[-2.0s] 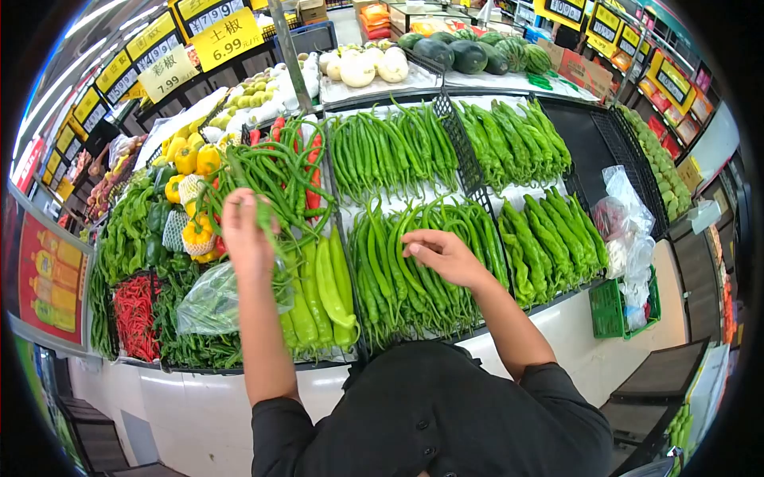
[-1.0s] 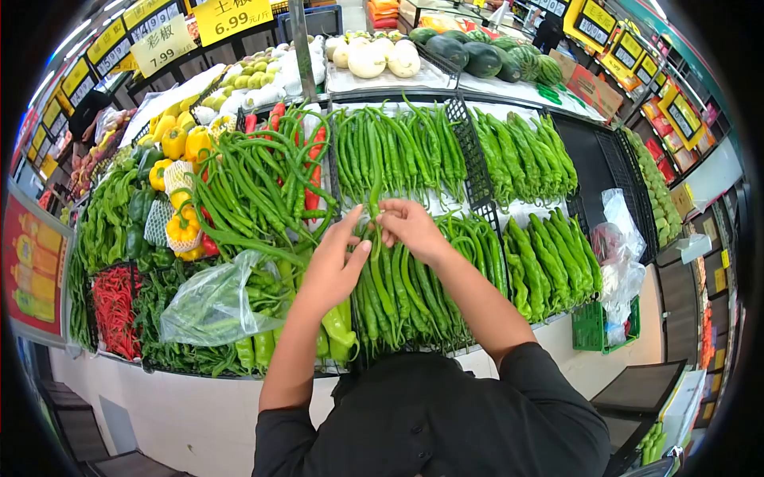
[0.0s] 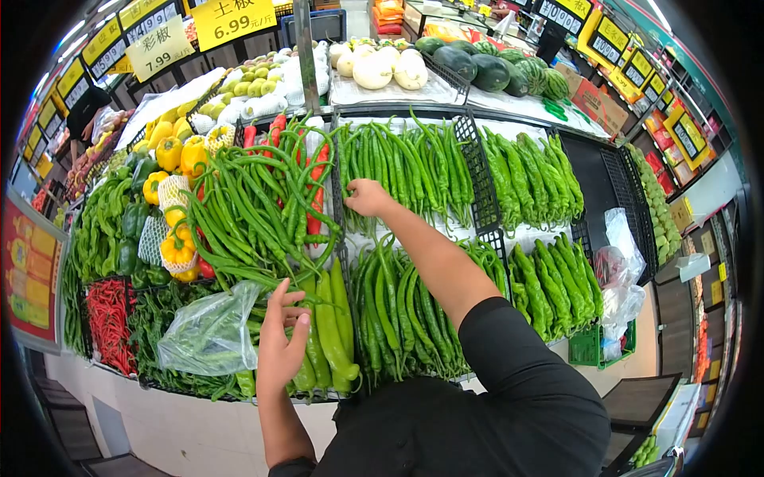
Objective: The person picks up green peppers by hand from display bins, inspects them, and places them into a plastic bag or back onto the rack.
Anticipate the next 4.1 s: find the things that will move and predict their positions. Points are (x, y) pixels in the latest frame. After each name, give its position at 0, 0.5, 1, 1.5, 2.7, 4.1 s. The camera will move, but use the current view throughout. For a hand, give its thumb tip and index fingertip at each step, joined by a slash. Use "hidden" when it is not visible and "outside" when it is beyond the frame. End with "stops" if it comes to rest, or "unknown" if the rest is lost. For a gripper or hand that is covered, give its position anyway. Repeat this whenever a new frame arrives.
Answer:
slender green chili pepper: (350, 167) (351, 166) (345, 194) hidden hidden hidden
slender green chili pepper: hidden hidden hidden hidden (413, 270) (353, 177)
left hand: (304, 318)/(284, 282) (295, 324)/(286, 289) (218, 256)/(217, 241) (260, 222)/(258, 214) (410, 305)/(396, 255) (333, 323)/(325, 297)
right hand: (347, 201)/(349, 188) (350, 200)/(355, 187) (461, 251)/(455, 240) (510, 294)/(506, 283) (411, 315)/(420, 311) (351, 204)/(360, 193)

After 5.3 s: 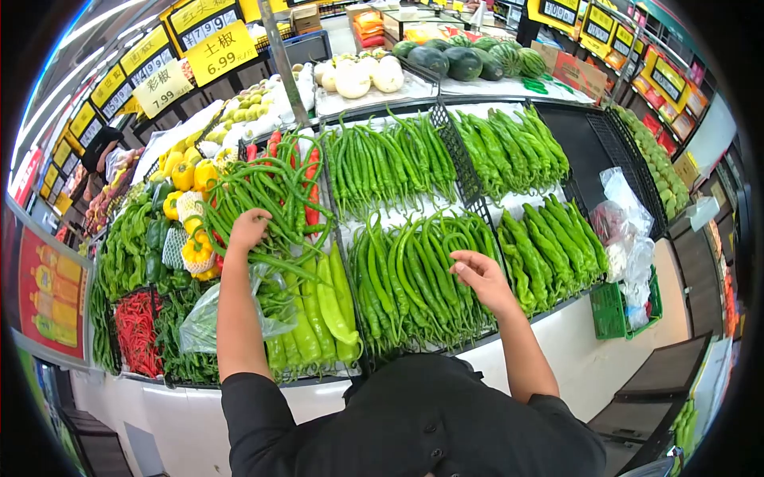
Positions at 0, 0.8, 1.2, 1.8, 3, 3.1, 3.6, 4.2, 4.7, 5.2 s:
long green chili pepper with bent tip: hidden (369, 192) (379, 142) (344, 158) (344, 158) (344, 159) (339, 161) hidden hidden hidden
curved dark green chili pepper: hidden hidden hidden hidden hidden hidden (292, 182) (309, 99) (351, 136) (348, 150)
left hand: (265, 220)/(267, 217) (374, 266)/(382, 253) (353, 277)/(347, 246) (331, 288)/(329, 266) (337, 287)/(335, 267) (338, 286)/(335, 265) (343, 289)/(342, 270) (342, 299)/(344, 283) (346, 292)/(348, 280) (347, 290)/(348, 278)
right hand: (459, 267)/(452, 257) (379, 276)/(373, 264) (388, 197)/(387, 187) (345, 179)/(352, 175) (348, 190)/(357, 189) (348, 191)/(357, 189) (310, 213)/(312, 202) (318, 146)/(320, 141) (355, 158)/(365, 153) (355, 179)/(362, 176)

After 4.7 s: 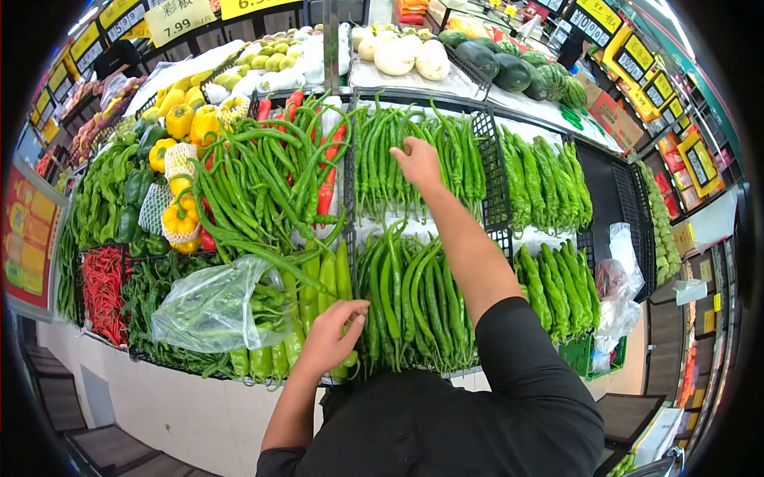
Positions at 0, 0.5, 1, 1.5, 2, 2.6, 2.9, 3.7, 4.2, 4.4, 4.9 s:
curved dark green chili pepper: (398, 126) (386, 140) (385, 140) (384, 140) (391, 154) hidden hidden hidden hidden hidden hidden
long thick green chili pepper: (282, 262) (282, 262) (282, 262) (282, 262) (285, 268) (349, 273) (393, 330) (433, 164) (390, 151) stops
left hand: (361, 319)/(365, 304) (361, 316)/(365, 302) (362, 317)/(366, 303) (357, 319)/(361, 304) (246, 245)/(253, 233) (288, 268)/(298, 253) (338, 309)/(356, 298) (319, 302)/(324, 279) (323, 306)/(330, 295) stops
right hand: (392, 151)/(403, 148) (383, 173)/(390, 171) (379, 175)/(388, 175) (379, 173)/(391, 165) (445, 253)/(438, 238) (445, 324)/(451, 288) (434, 354)/(422, 339) (437, 218)/(445, 218) (389, 184)/(397, 183) (390, 186)/(396, 181) (394, 191)/(399, 187)

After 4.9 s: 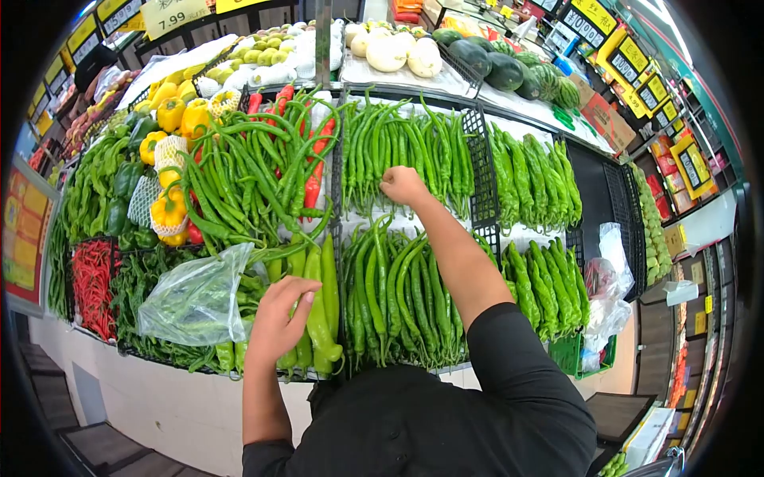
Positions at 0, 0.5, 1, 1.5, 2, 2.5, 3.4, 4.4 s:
long straight green chili pepper: hidden hidden hidden (234, 167) (472, 258) (463, 234) (465, 179) (397, 136)
left hand: (311, 295)/(317, 288) (256, 299)/(263, 288) (283, 216)/(282, 210) (239, 182)/(247, 183) (415, 345)/(426, 346) (431, 325)/(420, 280) (393, 327)/(394, 307) (362, 310)/(365, 301)
right hand: (382, 186)/(387, 182) (424, 217)/(424, 208) (475, 308)/(472, 293) (468, 327)/(465, 313) (455, 302)/(447, 270) (434, 321)/(431, 292) (443, 243)/(439, 229) (388, 164)/(399, 152)

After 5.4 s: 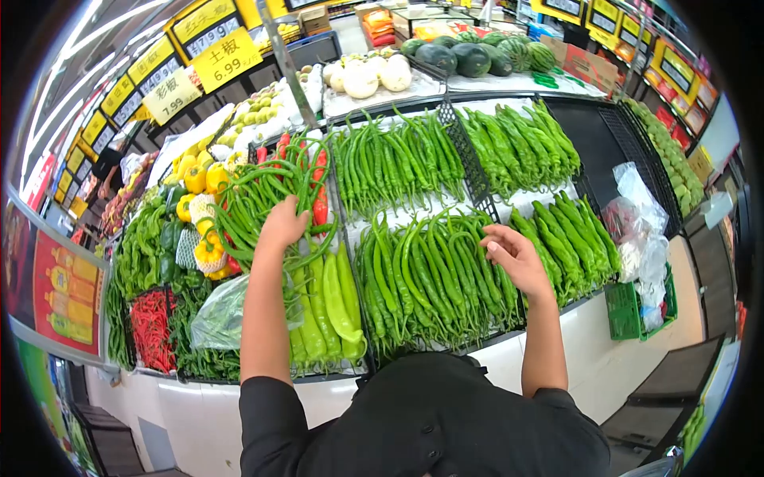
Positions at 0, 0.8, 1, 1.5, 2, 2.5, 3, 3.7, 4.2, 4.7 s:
tapered green chili pepper: hidden (307, 151) (372, 206) (429, 179) (427, 138) (420, 137) (416, 135) (414, 137) hidden hidden
left hand: (304, 211)/(295, 202) (332, 191)/(326, 187) (402, 245)/(396, 232) (400, 259)/(397, 239) (345, 290)/(345, 281) (345, 284)/(344, 278) (345, 286)/(345, 281) (342, 286)/(342, 280) (267, 242)/(267, 234) (301, 215)/(291, 200)
right hand: (490, 245)/(485, 230) (454, 278)/(450, 255) (414, 283)/(414, 252) (433, 228)/(433, 222) (431, 160)/(437, 157) (424, 158)/(432, 159) (417, 168)/(425, 157) (421, 181)/(423, 168) (453, 214)/(449, 204) (478, 251)/(474, 239)

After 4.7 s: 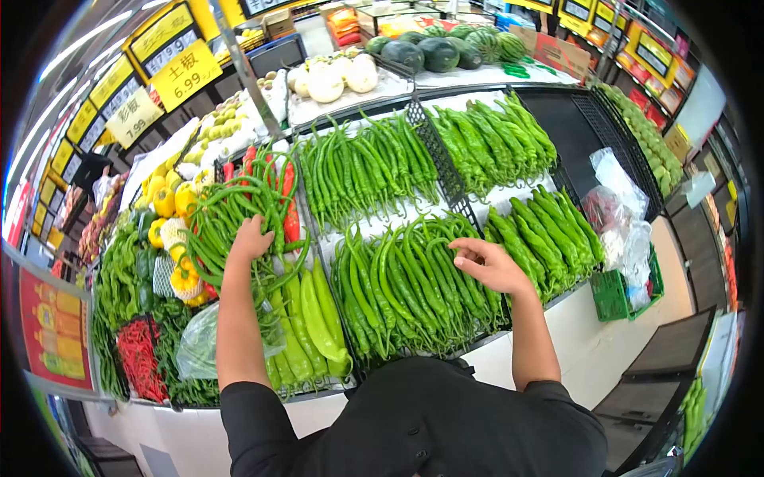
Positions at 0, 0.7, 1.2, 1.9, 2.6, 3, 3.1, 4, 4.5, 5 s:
long thin green chili pepper: hidden hidden hidden (234, 226) (367, 238) (375, 151) (370, 140) (354, 154) (354, 154) (362, 158)
green chili pepper with hooked tip: hidden (261, 194) (229, 188) (200, 214) (302, 227) (294, 250) (284, 265) (277, 261) (278, 264) (330, 236)
left hand: (272, 234)/(260, 219) (268, 218)/(257, 213) (238, 214)/(230, 215) (201, 245)/(195, 237) (326, 304)/(322, 286) (322, 300)/(325, 287) (309, 307)/(310, 295) (300, 299)/(302, 295) (301, 307)/(303, 301) (344, 296)/(346, 289)
right hand: (457, 262)/(453, 249) (442, 282)/(437, 266) (429, 289)/(423, 272) (422, 297)/(417, 282) (337, 315)/(330, 290) (380, 218)/(381, 224) (379, 182)/(384, 190) (368, 187)/(379, 182) (371, 179)/(378, 173) (353, 292)/(349, 280)

